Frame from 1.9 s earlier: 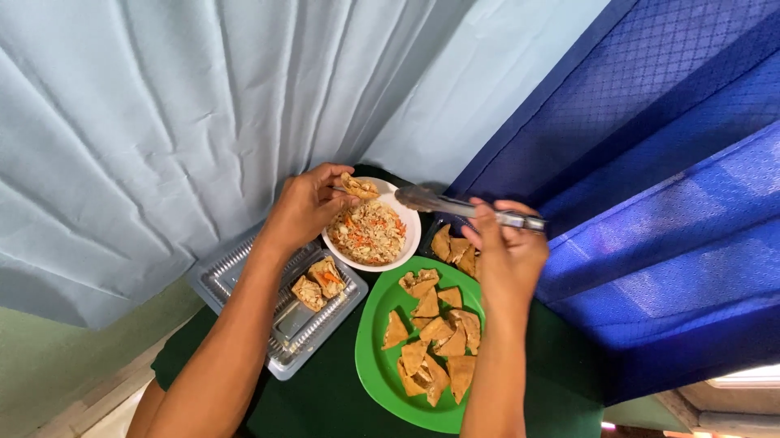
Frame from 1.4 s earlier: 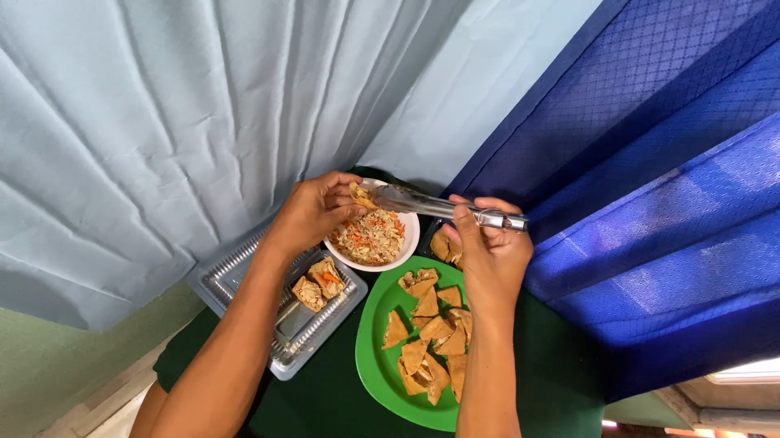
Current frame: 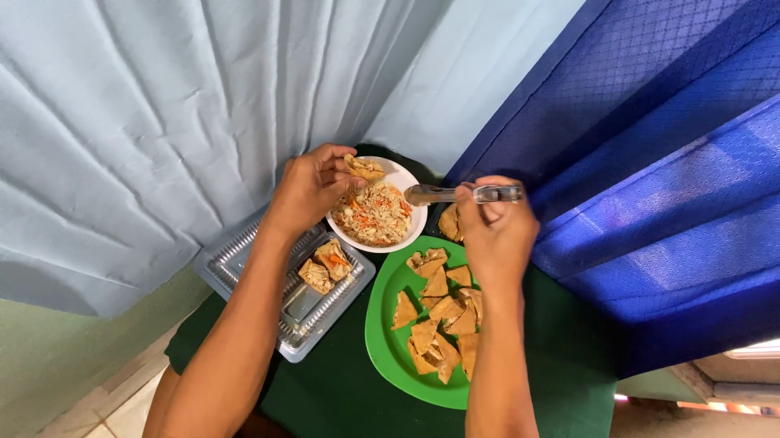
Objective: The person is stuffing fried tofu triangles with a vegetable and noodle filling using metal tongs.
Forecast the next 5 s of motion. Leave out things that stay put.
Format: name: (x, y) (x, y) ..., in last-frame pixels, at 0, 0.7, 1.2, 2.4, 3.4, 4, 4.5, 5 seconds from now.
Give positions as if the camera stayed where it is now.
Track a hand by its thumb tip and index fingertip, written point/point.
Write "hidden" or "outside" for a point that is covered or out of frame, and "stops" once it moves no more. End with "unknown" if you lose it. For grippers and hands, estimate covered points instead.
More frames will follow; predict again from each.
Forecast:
metal tongs: (463, 195) (472, 191) (470, 183) (462, 191) (441, 192) (445, 201) (425, 197) (415, 200)
fried tofu triangle: (364, 168) (366, 168) (379, 186) (374, 184) (362, 159) (359, 159) stops
left hand: (356, 186)/(356, 152) (359, 187)/(358, 153) (370, 202)/(374, 166) (370, 198)/(376, 156) (356, 175)/(353, 142) (359, 174)/(349, 144) stops
right hand: (458, 192)/(474, 184) (475, 190)/(493, 183) (481, 184)/(502, 176) (467, 192)/(487, 182) (433, 194)/(454, 182) (445, 195)/(458, 198) (424, 190)/(431, 190) (414, 200)/(425, 191)

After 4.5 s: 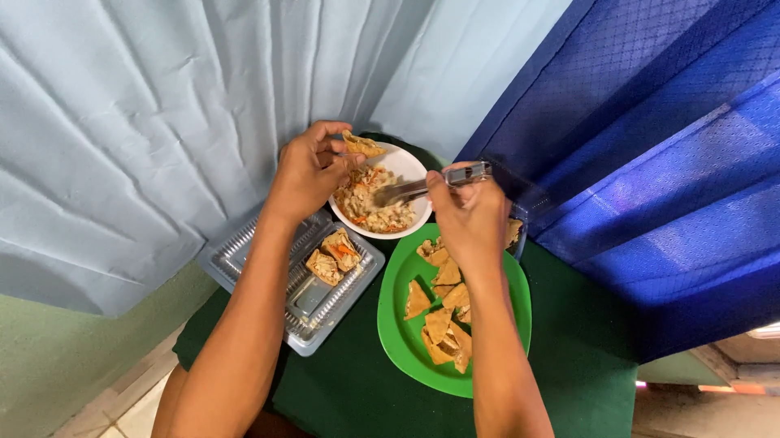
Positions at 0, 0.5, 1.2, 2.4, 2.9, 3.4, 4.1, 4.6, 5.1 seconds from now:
metal tongs: (431, 184) (422, 187) (426, 186) (475, 172) (468, 170) (445, 167) (428, 191) (405, 237) (397, 368)
fried tofu triangle: (362, 146) (363, 143) (364, 151) (367, 149) (365, 137) (372, 134) (350, 167) (336, 179) (293, 288)
left hand: (360, 161)/(350, 131) (361, 158)/(352, 127) (360, 162)/(352, 132) (368, 167)/(358, 133) (366, 153)/(351, 123) (371, 149)/(359, 117) (352, 185)/(334, 148) (336, 200)/(317, 163) (297, 308)/(277, 272)
right hand: (430, 177)/(438, 177) (421, 187)/(431, 178) (428, 180)/(432, 181) (475, 172)/(486, 160) (470, 172)/(478, 164) (453, 161)/(468, 155) (433, 200)/(457, 189) (413, 257)/(441, 241) (401, 397)/(431, 378)

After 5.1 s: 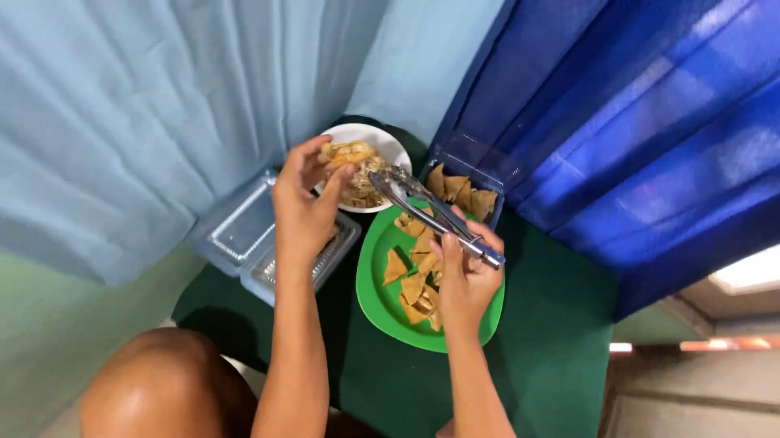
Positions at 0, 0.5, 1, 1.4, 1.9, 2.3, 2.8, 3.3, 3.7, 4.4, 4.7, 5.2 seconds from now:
metal tongs: (439, 217) (428, 121) (448, 142) (445, 154) (462, 138) (475, 108) (480, 94) (468, 102) (440, 110) (491, 96) (466, 103) (467, 102)
fried tofu triangle: (349, 155) hidden hidden hidden (342, 102) (351, 80) (360, 70) (368, 81) (371, 83) (371, 86) (369, 89) (370, 94)
left hand: (353, 172)/(334, 142) (326, 125)/(313, 115) (332, 135)/(323, 140) (337, 145)/(326, 154) (342, 122)/(325, 88) (350, 99)/(336, 66) (359, 82)/(346, 58) (367, 91)/(354, 68) (371, 99)/(359, 71) (364, 96)/(360, 69) (363, 98)/(360, 72) (362, 106)/(365, 76)
right hand: (446, 237)/(467, 221) (447, 130)/(464, 112) (460, 148)/(471, 133) (461, 159)/(474, 145) (483, 137)/(499, 128) (502, 100)/(516, 91) (492, 85)/(508, 81) (471, 97)/(484, 90) (438, 111)/(453, 100) (493, 94)/(513, 83) (473, 101)/(489, 92) (472, 98)/(487, 89)

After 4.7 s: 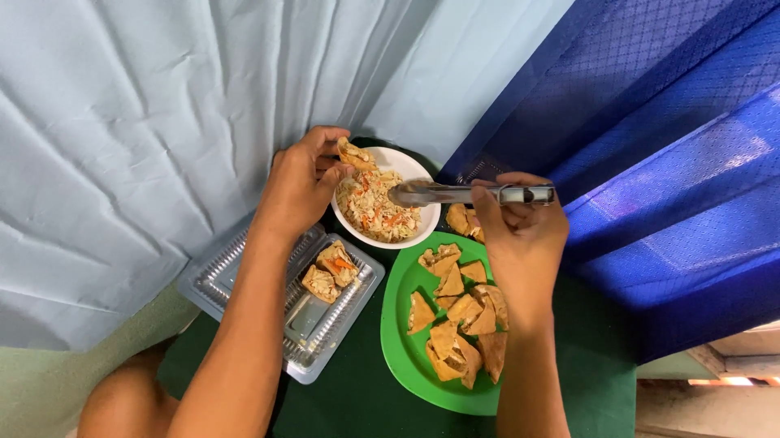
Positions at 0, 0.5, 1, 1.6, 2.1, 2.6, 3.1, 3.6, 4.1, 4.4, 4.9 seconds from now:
metal tongs: (470, 193) (472, 194) (485, 189) (475, 193) (440, 198) (428, 203) (415, 204) (486, 193) (486, 190) (466, 192) (485, 187)
fried tofu triangle: (356, 157) (356, 162) (372, 173) (377, 178) (359, 155) (359, 159) (355, 156) (359, 158) (354, 160) (355, 159) (370, 175)
left hand: (347, 168)/(346, 135) (345, 176)/(352, 140) (356, 188)/(367, 151) (366, 194)/(374, 154) (356, 171)/(348, 138) (357, 175)/(348, 144) (353, 172)/(340, 141) (351, 174)/(345, 141) (345, 174)/(350, 138) (344, 175)/(349, 138) (359, 191)/(366, 152)
right hand: (479, 194)/(499, 183) (479, 193)/(497, 182) (500, 190)/(523, 179) (480, 198)/(506, 185) (441, 202)/(462, 190) (429, 204)/(450, 196) (413, 209)/(429, 195) (498, 191)/(518, 180) (495, 194)/(522, 175) (473, 193)/(495, 177) (510, 194)/(535, 175)

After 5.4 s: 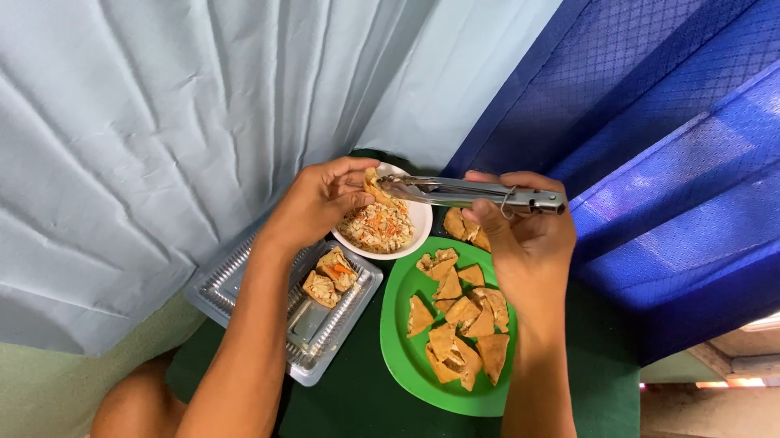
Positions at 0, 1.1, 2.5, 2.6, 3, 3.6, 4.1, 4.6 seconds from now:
metal tongs: (470, 193) (500, 197) (430, 202) (453, 202) (418, 212) (465, 195) (473, 205) (496, 199)
fried tofu triangle: (377, 187) (378, 187) (356, 168) (354, 171) (362, 173) (360, 166) (359, 168) (362, 174)
left hand: (364, 206)/(374, 165) (365, 202)/(372, 162) (353, 186)/(350, 151) (353, 184)/(349, 151) (360, 188)/(353, 154) (358, 183)/(352, 151) (356, 184)/(350, 151) (352, 191)/(358, 157)
right hand: (483, 202)/(510, 181) (524, 196)/(547, 178) (433, 201)/(456, 186) (449, 196)/(477, 187) (427, 204)/(443, 199) (472, 196)/(496, 182) (481, 201)/(502, 186) (513, 192)/(531, 182)

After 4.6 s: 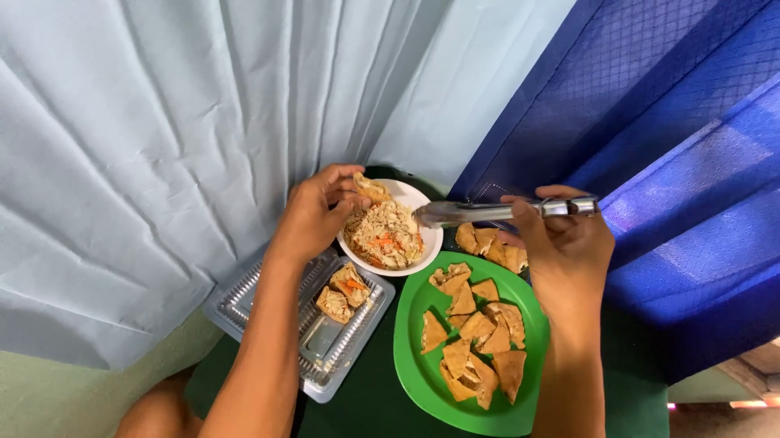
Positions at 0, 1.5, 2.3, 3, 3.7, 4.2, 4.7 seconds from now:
metal tongs: (505, 212) (494, 212) (483, 209) (495, 207) (469, 214) (498, 193) (482, 197)
fried tofu triangle: (370, 189) (392, 211) (394, 212) (369, 192) (370, 189) (384, 196) (379, 193)
left hand: (361, 205)/(366, 172) (380, 227)/(387, 187) (385, 228)/(392, 191) (363, 205)/(361, 172) (360, 203)/(362, 172) (373, 215)/(370, 184) (372, 210)/(369, 179)
right hand: (521, 205)/(539, 194) (504, 220)/(532, 196) (489, 218)/(515, 194) (499, 206)/(523, 191) (489, 204)/(503, 199) (539, 193)/(550, 191) (517, 197)/(531, 193)

